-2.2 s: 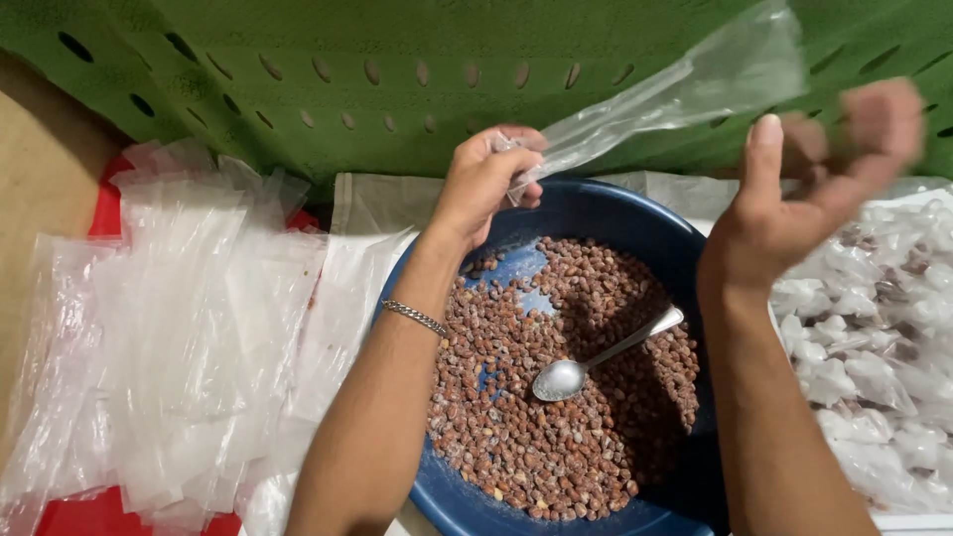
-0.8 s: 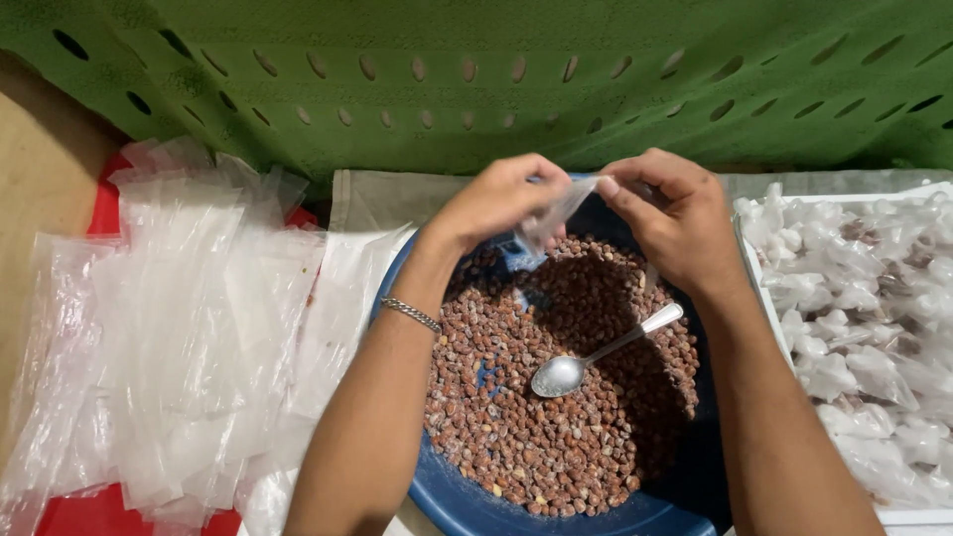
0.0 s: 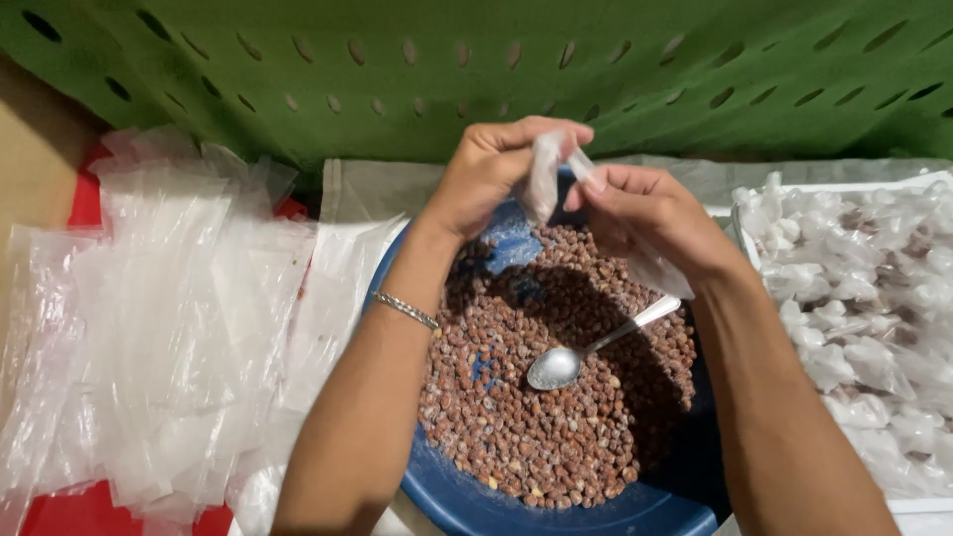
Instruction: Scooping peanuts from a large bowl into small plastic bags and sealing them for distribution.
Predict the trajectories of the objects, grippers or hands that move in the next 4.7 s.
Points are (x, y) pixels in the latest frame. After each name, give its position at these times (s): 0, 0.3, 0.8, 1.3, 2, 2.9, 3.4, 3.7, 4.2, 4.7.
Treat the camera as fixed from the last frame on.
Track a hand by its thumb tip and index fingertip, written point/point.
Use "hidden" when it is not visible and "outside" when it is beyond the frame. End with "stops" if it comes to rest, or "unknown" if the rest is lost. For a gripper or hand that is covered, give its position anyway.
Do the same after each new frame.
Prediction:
small clear plastic bag: (554, 170) (554, 238) (585, 229) (571, 181) (575, 173) (572, 189) (602, 181) (599, 181) (593, 168) (581, 180)
left hand: (569, 143)/(578, 126) (563, 223)/(582, 212) (559, 220)/(550, 221) (567, 187)/(561, 196) (564, 171)/(561, 168) (591, 189)/(599, 157) (578, 189)/(594, 157) (589, 184)/(591, 163) (561, 157)/(573, 143) (547, 158)/(582, 142)
right hand: (590, 186)/(576, 210) (589, 205)/(586, 224) (563, 210)/(562, 232) (573, 174)/(574, 194) (529, 224)/(526, 228) (598, 168)/(614, 175) (594, 167)/(579, 177) (593, 171)/(576, 177) (579, 172)/(574, 161) (581, 186)/(566, 167)

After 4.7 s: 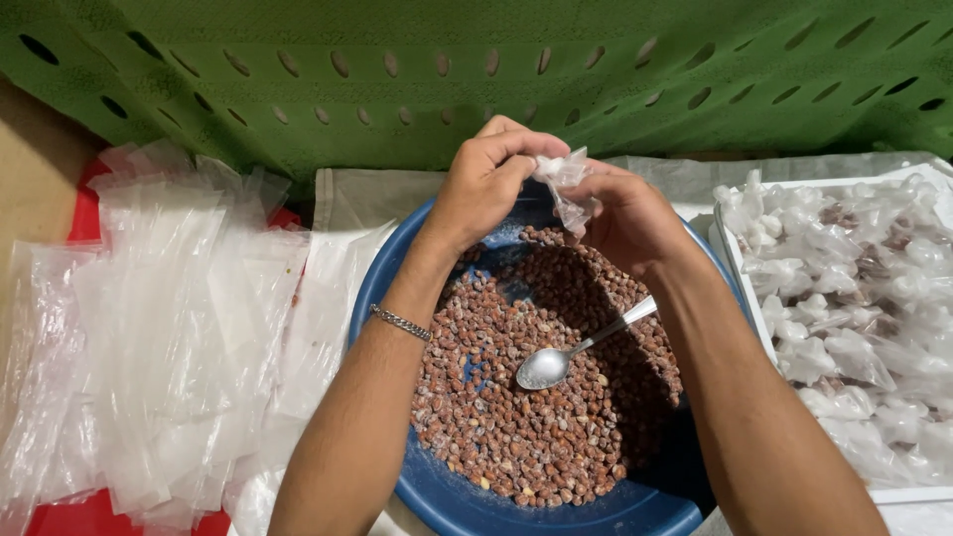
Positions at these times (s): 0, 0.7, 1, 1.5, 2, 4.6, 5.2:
small clear plastic bag: (564, 185) (414, 200) (495, 249) (940, 284) hidden hidden hidden
left hand: (530, 164)/(562, 148) (375, 173)/(402, 174) (460, 244)/(479, 236) (496, 360)/(511, 325) (489, 347)/(503, 326) (340, 422)/(320, 375) (246, 314)/(241, 313)
right hand: (565, 190)/(551, 172) (545, 189)/(550, 163) (493, 285)/(479, 206) (891, 302)/(946, 268) (771, 280)/(826, 213) (504, 255)/(537, 273) (506, 255)/(541, 274)

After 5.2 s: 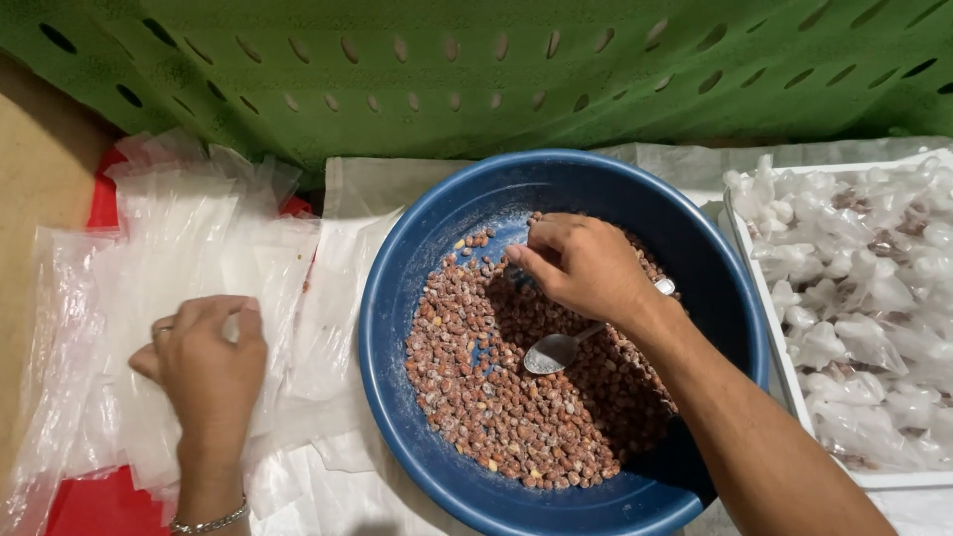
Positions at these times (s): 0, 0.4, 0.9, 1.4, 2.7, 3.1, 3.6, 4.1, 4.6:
small clear plastic bag: (231, 305) (266, 290) (529, 258) (543, 251) (503, 260) (498, 258) (504, 249) (539, 284) (561, 321)
metal spoon: (584, 333) (584, 333) hidden hidden (549, 268) (552, 261) (542, 291) (584, 339) (753, 298)
left hand: (256, 307)/(251, 307) (291, 251)/(297, 252) (598, 410)/(600, 389) (548, 178)/(538, 176) (532, 180)/(537, 175) (526, 172)/(532, 173) (529, 169)/(534, 174) (582, 232)/(582, 232) (607, 297)/(605, 285)
right hand: (511, 249)/(547, 269) (505, 250)/(526, 281) (507, 235)/(511, 242) (561, 188)/(546, 200) (594, 281)/(581, 263) (579, 263)/(577, 259) (565, 302)/(564, 303) (625, 338)/(628, 349) (803, 308)/(803, 302)

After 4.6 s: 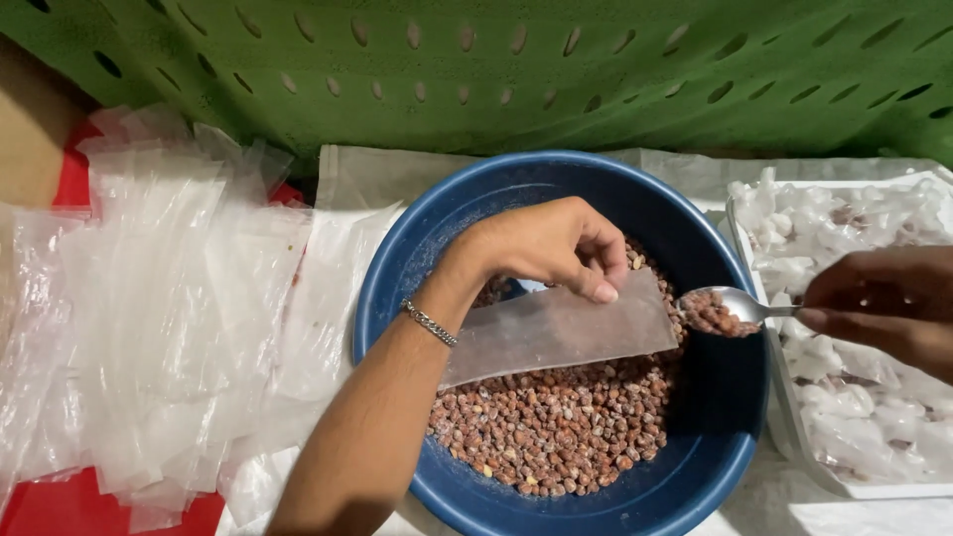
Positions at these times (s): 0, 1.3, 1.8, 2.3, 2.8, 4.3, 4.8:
small clear plastic bag: (563, 328) (523, 306) (515, 316) (527, 329) (529, 328) (598, 178) (602, 155)
metal spoon: (756, 311) (682, 302) (586, 354) (718, 294) (682, 241) (590, 358) (590, 358)
left hand: (611, 304)/(610, 293) (563, 253)/(614, 239) (556, 263)/(602, 245) (585, 294)/(631, 271) (603, 294)/(623, 277) (553, 203)/(602, 165) (595, 159)/(594, 152)
right hand: (800, 322)/(800, 317) (730, 312)/(722, 305) (614, 359)/(610, 356) (755, 311)/(761, 316) (720, 261)/(732, 270) (644, 90)/(647, 106) (675, 106)/(685, 108)

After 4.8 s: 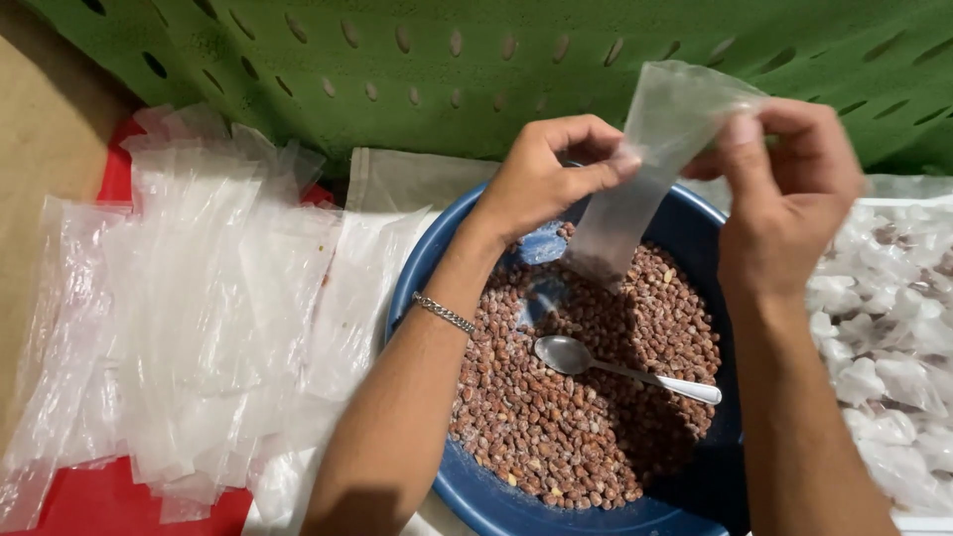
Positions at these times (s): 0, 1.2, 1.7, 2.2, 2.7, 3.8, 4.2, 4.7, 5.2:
small clear plastic bag: (643, 167) (766, 120) (690, 134) (593, 200) (592, 197) (613, 230) (589, 255) (595, 208) (611, 203)
left hand: (635, 170)/(634, 163) (620, 189)/(621, 167) (586, 155)/(581, 127) (579, 190)/(593, 175) (561, 190)/(563, 178) (626, 200)/(639, 179) (591, 239)/(612, 241) (592, 223)/(578, 228) (609, 193)/(597, 197)
right hand: (724, 119)/(733, 122) (772, 126)/(770, 134) (716, 167)/(857, 108) (615, 228)/(611, 212) (631, 218)/(617, 230) (616, 209)/(628, 237) (617, 229)/(617, 255) (612, 198)/(605, 225) (597, 201)/(591, 229)

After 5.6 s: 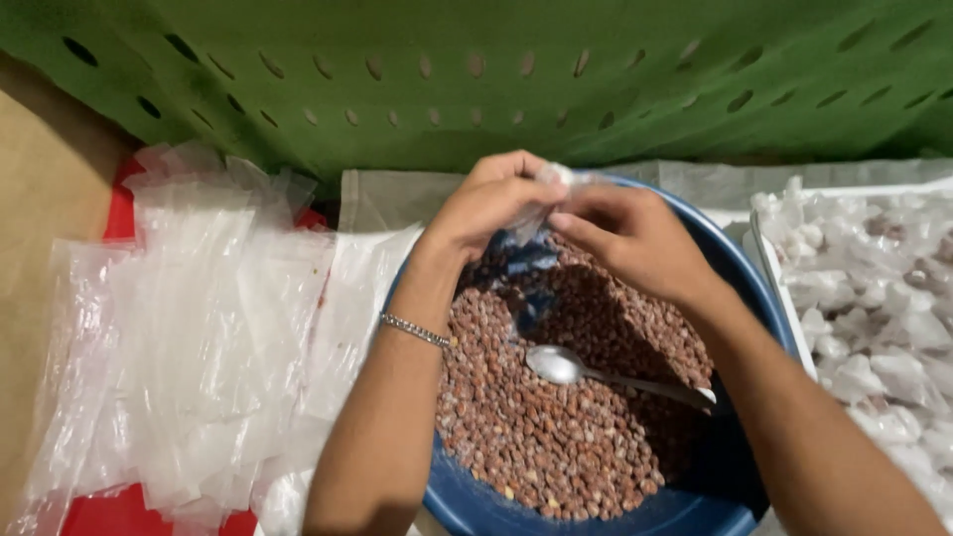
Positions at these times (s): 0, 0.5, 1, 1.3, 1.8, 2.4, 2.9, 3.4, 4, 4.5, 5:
small clear plastic bag: (542, 197) (566, 216) (589, 202) (597, 205) (617, 211) (604, 201) (595, 202) (565, 195) (657, 216) outside hidden
left hand: (564, 187)/(556, 183) (571, 215)/(582, 213) (598, 193)/(613, 170) (588, 176)/(612, 170) (598, 207)/(610, 183) (571, 181)/(590, 167) (561, 176)/(587, 162) (553, 177)/(568, 161) (578, 184)/(591, 167) (572, 172)/(585, 166) (548, 168)/(564, 156)
right hand: (555, 230)/(559, 227) (575, 231)/(579, 208) (606, 191)/(618, 192) (613, 193)/(617, 191) (608, 206)/(599, 204) (607, 202)/(594, 192) (599, 209)/(583, 193) (582, 227)/(596, 157) (667, 220)/(683, 194) outside (628, 299)/(605, 282)

